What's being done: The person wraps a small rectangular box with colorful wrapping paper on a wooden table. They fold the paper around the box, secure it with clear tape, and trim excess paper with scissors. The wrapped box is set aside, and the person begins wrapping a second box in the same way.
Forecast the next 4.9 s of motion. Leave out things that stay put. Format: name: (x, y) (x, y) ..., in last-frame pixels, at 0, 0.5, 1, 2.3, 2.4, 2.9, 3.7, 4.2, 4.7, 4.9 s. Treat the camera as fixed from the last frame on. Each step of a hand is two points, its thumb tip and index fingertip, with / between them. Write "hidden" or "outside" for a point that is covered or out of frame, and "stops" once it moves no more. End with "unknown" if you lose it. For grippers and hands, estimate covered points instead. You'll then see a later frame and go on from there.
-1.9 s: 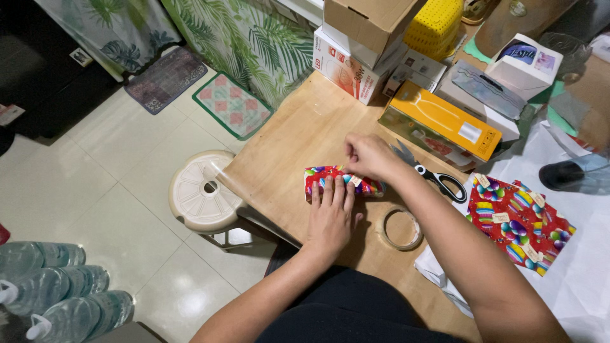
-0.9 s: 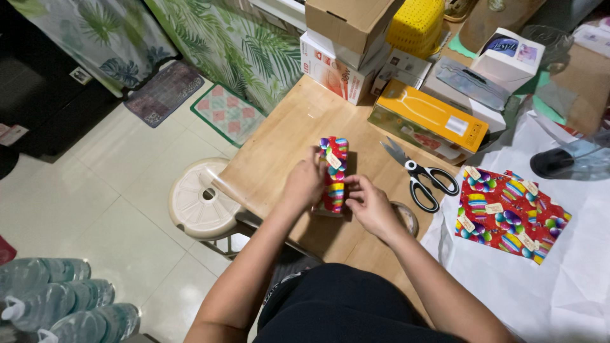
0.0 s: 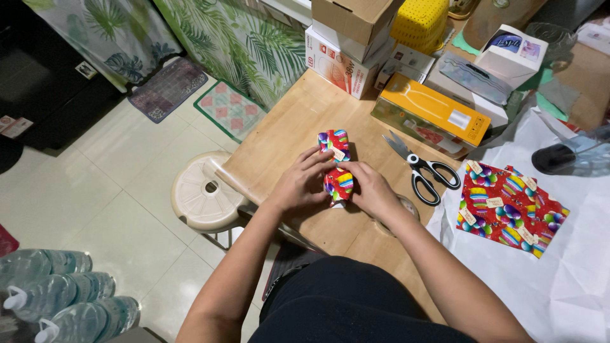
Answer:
small box in red patterned wrapping paper: (336, 167) (335, 170) (334, 171) (335, 167) (334, 165) (344, 160) (356, 174) (362, 181) stops
left hand: (326, 194)/(335, 164) (330, 199)/(338, 170) (329, 201)/(329, 177) (328, 196)/(332, 174) (329, 192)/(325, 167) (343, 197)/(338, 147) (347, 196)/(345, 168) (354, 205)/(346, 178) (350, 206)/(350, 181) (353, 205)/(351, 182)
right hand: (350, 192)/(341, 163) (342, 199)/(342, 171) (345, 196)/(342, 172) (349, 196)/(340, 179) (350, 194)/(342, 176) (357, 173)/(355, 162) (365, 186)/(372, 164) (371, 197)/(371, 190) (366, 196)/(372, 176) (367, 194)/(375, 180)

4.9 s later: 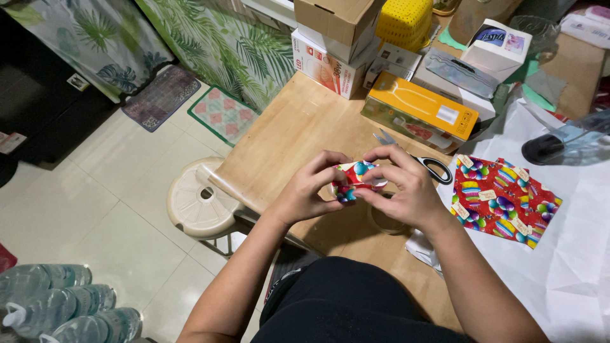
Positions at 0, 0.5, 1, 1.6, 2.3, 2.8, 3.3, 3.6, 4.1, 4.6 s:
left hand: (345, 204)/(343, 181) (351, 194)/(349, 181) (349, 201)/(344, 181) (350, 205)/(351, 184) (359, 205)/(357, 182) (359, 206)/(344, 169) (357, 204)/(349, 171) (367, 192)/(349, 166) (361, 203)/(356, 170) (362, 207)/(358, 178)
right hand: (358, 193)/(365, 178) (372, 172)/(375, 161) (361, 192)/(366, 177) (366, 176)/(381, 144) (371, 168)/(373, 155) (365, 180)/(362, 161) (354, 216)/(349, 180) (342, 196)/(357, 166) (366, 189)/(361, 169) (368, 188)/(375, 183)

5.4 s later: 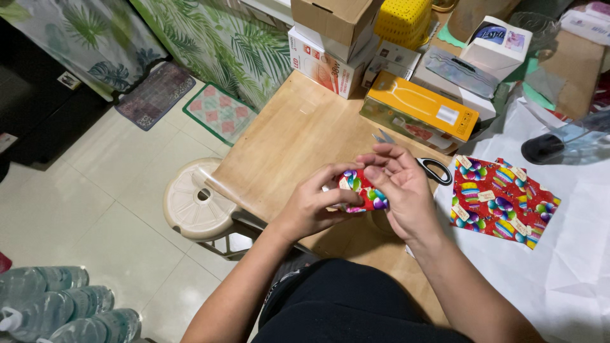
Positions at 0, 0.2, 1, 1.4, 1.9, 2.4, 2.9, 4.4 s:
small box in red patterned wrapping paper: (361, 190) (365, 199) (357, 192) (357, 187) (304, 178) (312, 177) stops
roll of clear tape: (385, 221) (385, 221) (385, 221) (385, 221) (391, 212) (381, 201) (374, 195) (353, 223)
left hand: (354, 216)/(358, 200) (354, 223)/(361, 207) (361, 221)/(359, 179) (354, 210)/(357, 172) (331, 184)/(354, 162) (371, 216)/(354, 184) (376, 204)/(363, 169) (361, 198)/(360, 185)
right hand: (371, 170)/(376, 149) (369, 170)/(369, 149) (373, 205)/(374, 191) (369, 174)/(368, 169) (390, 202)/(388, 191) (389, 187)/(386, 181) (384, 192)/(385, 174) (418, 179)/(414, 152)

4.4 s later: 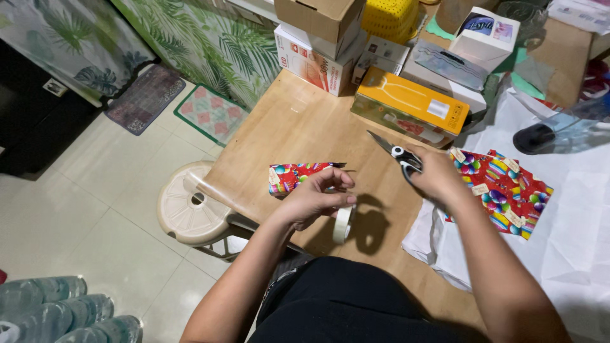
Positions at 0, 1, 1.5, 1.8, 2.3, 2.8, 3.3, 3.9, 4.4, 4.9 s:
small box in red patterned wrapping paper: (299, 177) (299, 177) (299, 177) (299, 177) (299, 177) (299, 177) (302, 180) (338, 171) (350, 181) (354, 185)
roll of clear tape: (343, 223) (341, 224) (344, 227) (344, 227) (343, 204) (346, 219) stops
black and white scissors: (402, 156) (410, 203) (414, 205) (424, 196) (387, 161) (371, 149) stops
left hand: (350, 197)/(348, 185) (353, 202)/(351, 187) (355, 205)/(354, 187) (360, 205)/(354, 168) (380, 233)/(385, 190) (363, 201)/(367, 179) (333, 197)/(330, 145) (336, 198)/(339, 145) (346, 207)/(353, 170) (350, 217)/(356, 192)
right hand: (408, 175)/(403, 148) (419, 235)/(401, 202) (421, 234)/(404, 200) (426, 222)/(425, 193) (388, 176)/(398, 160) (383, 185)/(378, 174) (380, 170)/(378, 148) (362, 190)/(398, 111) (366, 188)/(424, 114) (368, 190)/(442, 113)

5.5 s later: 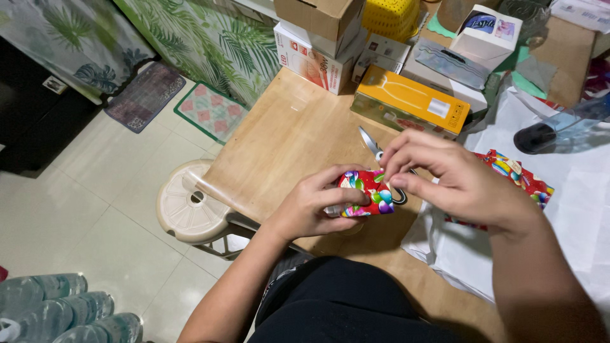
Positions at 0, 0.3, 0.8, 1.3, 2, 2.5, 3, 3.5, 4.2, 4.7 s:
small box in red patterned wrapping paper: (365, 192) (366, 193) (367, 198) (365, 196) (367, 200) (330, 172) (335, 158) (330, 158) (327, 165) (323, 163)
left hand: (357, 221)/(362, 200) (357, 223)/(364, 199) (362, 225)/(367, 199) (362, 224)/(369, 198) (359, 228)/(367, 207) (317, 146)/(318, 140) (312, 172)/(308, 145) (325, 179)/(307, 143) (333, 187)/(311, 140) (320, 172)/(301, 150)
right hand: (399, 184)/(397, 184) (384, 191)/(386, 181) (377, 195)/(378, 183) (374, 196)/(379, 186) (372, 185)/(375, 156) (365, 182)/(339, 137) (334, 186)/(334, 159) (338, 189)/(341, 161) (351, 192)/(325, 161) (332, 172)/(332, 158)

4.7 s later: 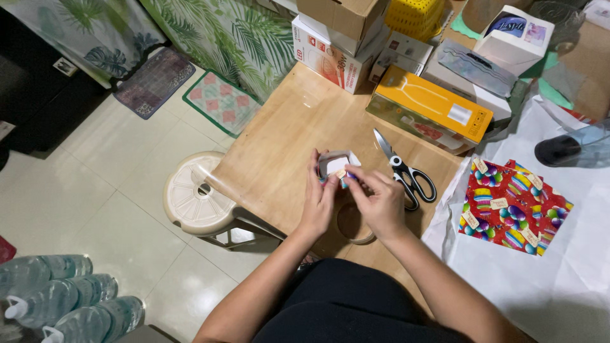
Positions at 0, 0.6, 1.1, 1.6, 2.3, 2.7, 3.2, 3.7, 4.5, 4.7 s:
small box in red patterned wrapping paper: (338, 169) (341, 173) (338, 175) (339, 175) (339, 174) (342, 173) (342, 175) (341, 181) (333, 176) (333, 177)
left hand: (333, 176)/(314, 152) (335, 174)/(328, 156) (340, 186)/(328, 175) (332, 171)/(330, 167) (331, 171)/(329, 156) (330, 174)/(314, 143) (343, 186)/(332, 161) (330, 180)/(337, 166) (336, 168)/(337, 156) (338, 168)/(326, 160)
right hand: (347, 179)/(348, 164) (342, 177)/(338, 158) (342, 183)/(340, 175) (343, 178)/(343, 175) (357, 169)/(366, 147) (339, 178)/(351, 139) (341, 180)/(344, 159) (341, 187)/(355, 171) (357, 165)/(349, 159) (347, 164)/(344, 156)

